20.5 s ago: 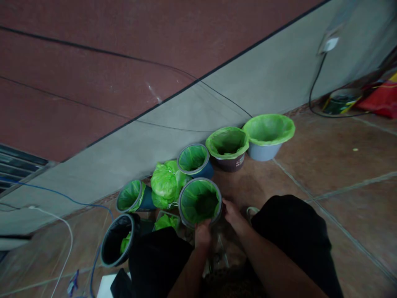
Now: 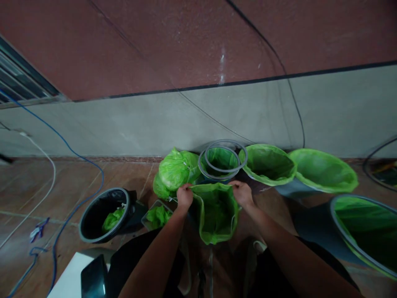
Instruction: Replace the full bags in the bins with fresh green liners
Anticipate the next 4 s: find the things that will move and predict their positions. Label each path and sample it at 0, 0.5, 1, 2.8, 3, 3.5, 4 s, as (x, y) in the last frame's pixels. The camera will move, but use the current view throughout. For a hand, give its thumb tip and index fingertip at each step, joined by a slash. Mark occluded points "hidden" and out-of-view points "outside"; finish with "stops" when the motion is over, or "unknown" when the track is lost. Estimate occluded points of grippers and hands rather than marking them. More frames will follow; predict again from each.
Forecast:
left hand: (186, 190)/(191, 187) (189, 194)/(179, 189) (205, 209)/(189, 196) (191, 207)/(193, 206) (183, 200)/(184, 200) (199, 175)/(200, 175) (211, 174)/(213, 168)
right hand: (235, 187)/(228, 186) (227, 191)/(235, 185) (215, 206)/(216, 196) (237, 191)/(237, 196) (237, 189)/(236, 193) (224, 175)/(223, 178) unknown

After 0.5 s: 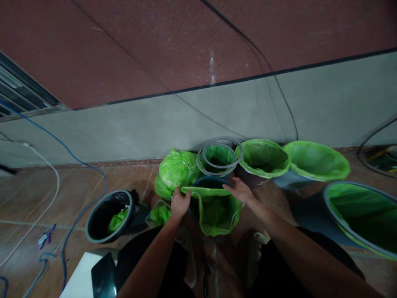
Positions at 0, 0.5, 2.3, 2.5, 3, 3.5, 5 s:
green drawstring bag: (216, 209) (217, 213) (215, 209) (213, 205) (216, 204) (211, 201) (211, 204)
left hand: (189, 191)/(179, 187) (205, 204)/(189, 193) (191, 203)/(193, 202) (183, 196)/(184, 197) (196, 170)/(197, 171) (207, 169)/(208, 163) (219, 184)/(220, 192)
right hand: (225, 186)/(232, 180) (214, 201)/(215, 191) (234, 185)/(235, 189) (234, 183)/(234, 187) (219, 169)/(218, 172) unknown

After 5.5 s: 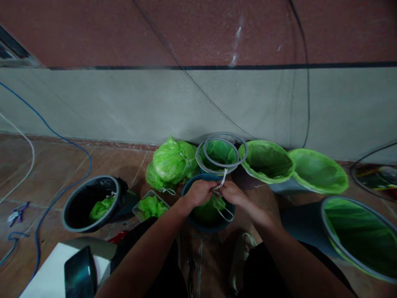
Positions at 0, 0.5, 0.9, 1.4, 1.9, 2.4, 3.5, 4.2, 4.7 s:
left hand: (214, 191)/(218, 192) (214, 186)/(214, 187) (214, 182)/(215, 186) (209, 178)/(211, 183) (210, 179)/(211, 185) (221, 189)/(220, 189) (209, 178)/(208, 183) (211, 184)/(211, 182) (215, 186)/(214, 186)
right hand: (216, 188)/(215, 192) (216, 190)/(212, 183) (214, 185)/(215, 184) (220, 178)/(221, 184) (221, 176)/(223, 182) (216, 175)/(218, 180) (212, 185)/(207, 184) (212, 188)/(213, 186) (214, 187)/(214, 185)

